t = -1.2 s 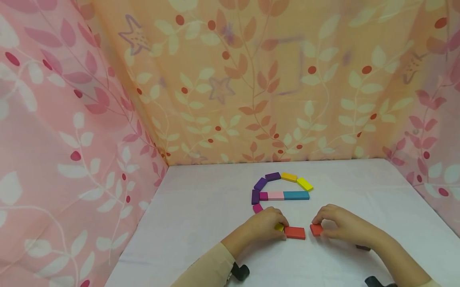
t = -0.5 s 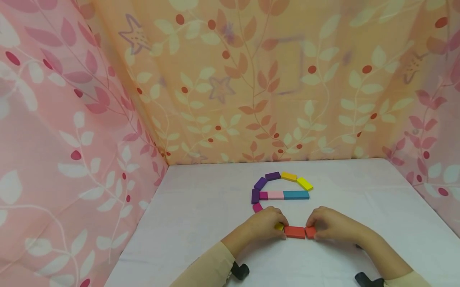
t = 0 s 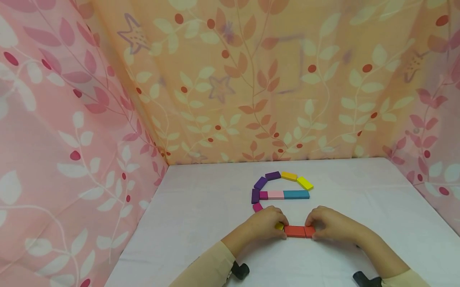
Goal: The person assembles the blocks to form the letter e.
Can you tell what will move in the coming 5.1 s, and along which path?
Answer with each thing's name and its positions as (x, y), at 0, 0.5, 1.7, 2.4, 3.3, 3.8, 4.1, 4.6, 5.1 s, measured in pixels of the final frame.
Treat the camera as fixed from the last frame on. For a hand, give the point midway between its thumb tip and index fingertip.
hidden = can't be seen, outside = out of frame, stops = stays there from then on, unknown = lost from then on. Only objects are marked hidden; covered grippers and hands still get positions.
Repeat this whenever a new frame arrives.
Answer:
left hand: (289, 234) (288, 234) (288, 234) (289, 234) (304, 234) stops
right hand: (308, 235) (308, 235) (308, 234) (312, 229) (346, 231) (357, 238) (364, 242) (369, 247) (367, 248)

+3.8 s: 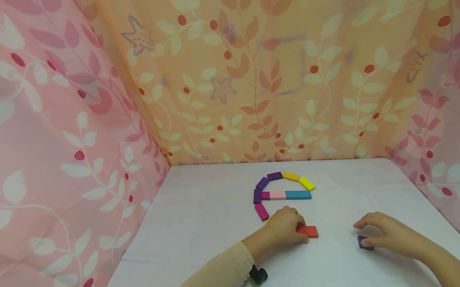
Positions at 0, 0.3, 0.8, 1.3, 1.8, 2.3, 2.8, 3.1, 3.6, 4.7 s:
small dark purple block: (365, 242) (365, 242) (365, 242) (365, 242) (365, 242) (359, 234) (342, 227) (331, 225) (325, 229) (323, 231)
right hand: (359, 238) (366, 243) (372, 248) (369, 248) (369, 247) (362, 239) (343, 231) (333, 229) (326, 233) (323, 236)

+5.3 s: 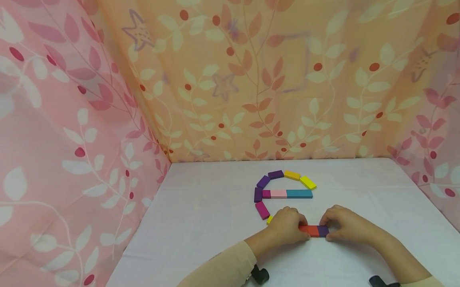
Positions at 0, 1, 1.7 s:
left hand: (310, 235) (310, 235) (303, 226)

